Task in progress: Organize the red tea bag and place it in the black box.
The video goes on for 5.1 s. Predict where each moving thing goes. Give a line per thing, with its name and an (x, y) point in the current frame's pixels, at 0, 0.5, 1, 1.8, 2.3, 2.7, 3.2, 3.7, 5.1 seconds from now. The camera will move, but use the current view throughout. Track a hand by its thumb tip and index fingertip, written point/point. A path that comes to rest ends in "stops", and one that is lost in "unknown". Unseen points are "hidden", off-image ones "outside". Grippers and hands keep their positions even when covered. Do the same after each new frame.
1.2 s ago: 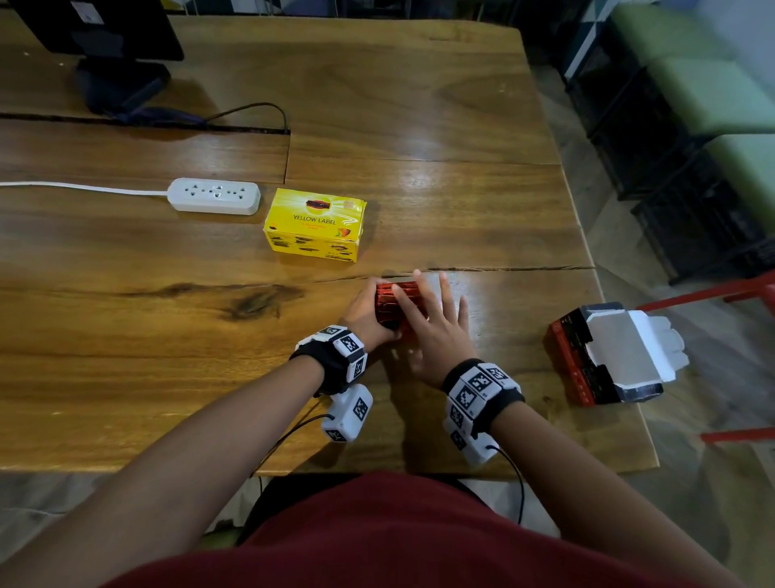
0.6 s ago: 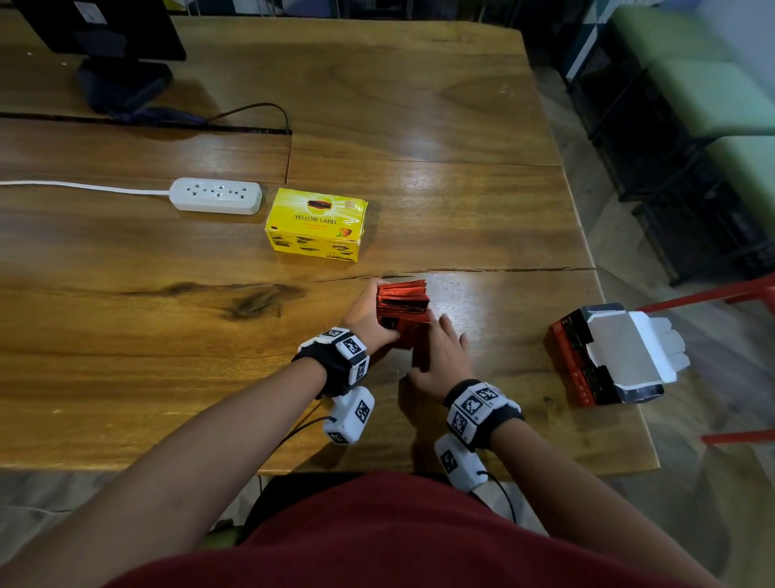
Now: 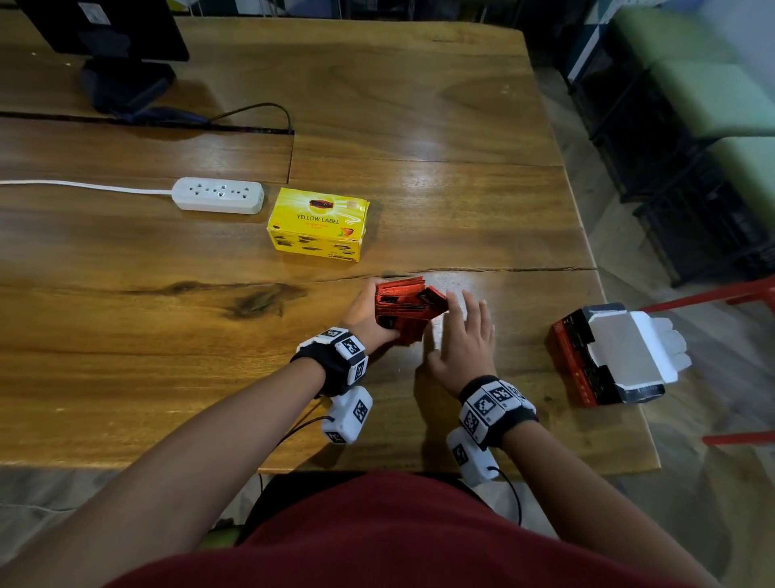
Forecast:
black and red tea box: (614, 354) (614, 354) (614, 354) (614, 354) (614, 354) (614, 354) (614, 354) (619, 349) (416, 240)
left hand: (406, 333)/(391, 287) (402, 336)/(389, 286) (402, 334)/(388, 286) (401, 337)/(396, 281) (391, 338)/(392, 264) (385, 337)/(389, 276) (387, 339)/(403, 280) (392, 337)/(402, 291) (385, 336)/(398, 292)
right hand: (432, 345)/(450, 292) (413, 328)/(417, 268) (428, 346)/(443, 295) (397, 343)/(400, 289) (396, 335)/(404, 282) (399, 333)/(402, 287) (397, 341)/(410, 284) (564, 344)/(582, 321) (405, 322)/(412, 285)

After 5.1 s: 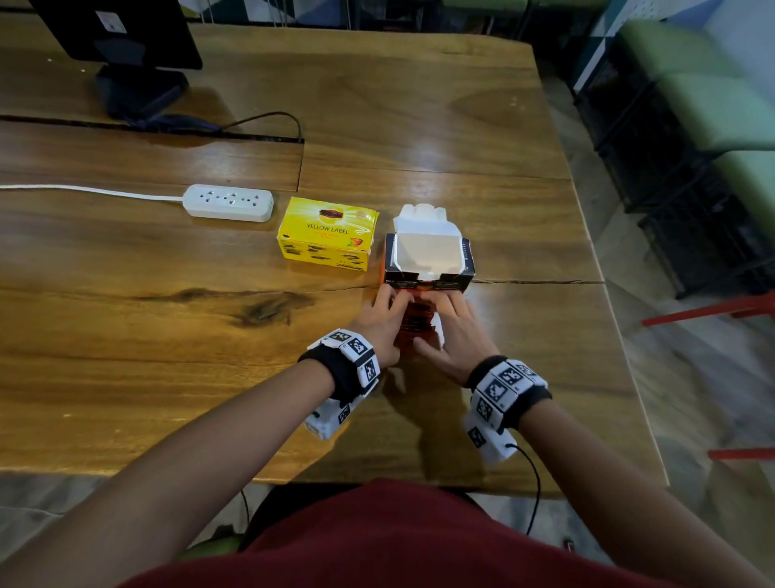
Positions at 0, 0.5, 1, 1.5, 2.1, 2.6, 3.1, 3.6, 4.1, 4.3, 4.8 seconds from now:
stack of red tea bags: (418, 320) (402, 320) (415, 306) (434, 240) (431, 257) (430, 252) (429, 253) (428, 265) hidden hidden hidden
left hand: (393, 347)/(406, 303) (391, 346)/(387, 294) (404, 331)/(406, 290) (428, 268)/(420, 233) (419, 270)/(415, 234) (417, 279)/(413, 248) (400, 291)/(394, 233) (397, 290)/(384, 226) (397, 292)/(387, 230) stops
right hand: (414, 334)/(420, 297) (407, 348)/(417, 301) (415, 331)/(427, 287) (438, 265)/(450, 222) (436, 273)/(441, 230) (430, 288)/(421, 264) (404, 284)/(406, 244) (468, 233)/(472, 227) (429, 295)/(440, 279) (433, 292)/(434, 271) (420, 320)/(428, 263)

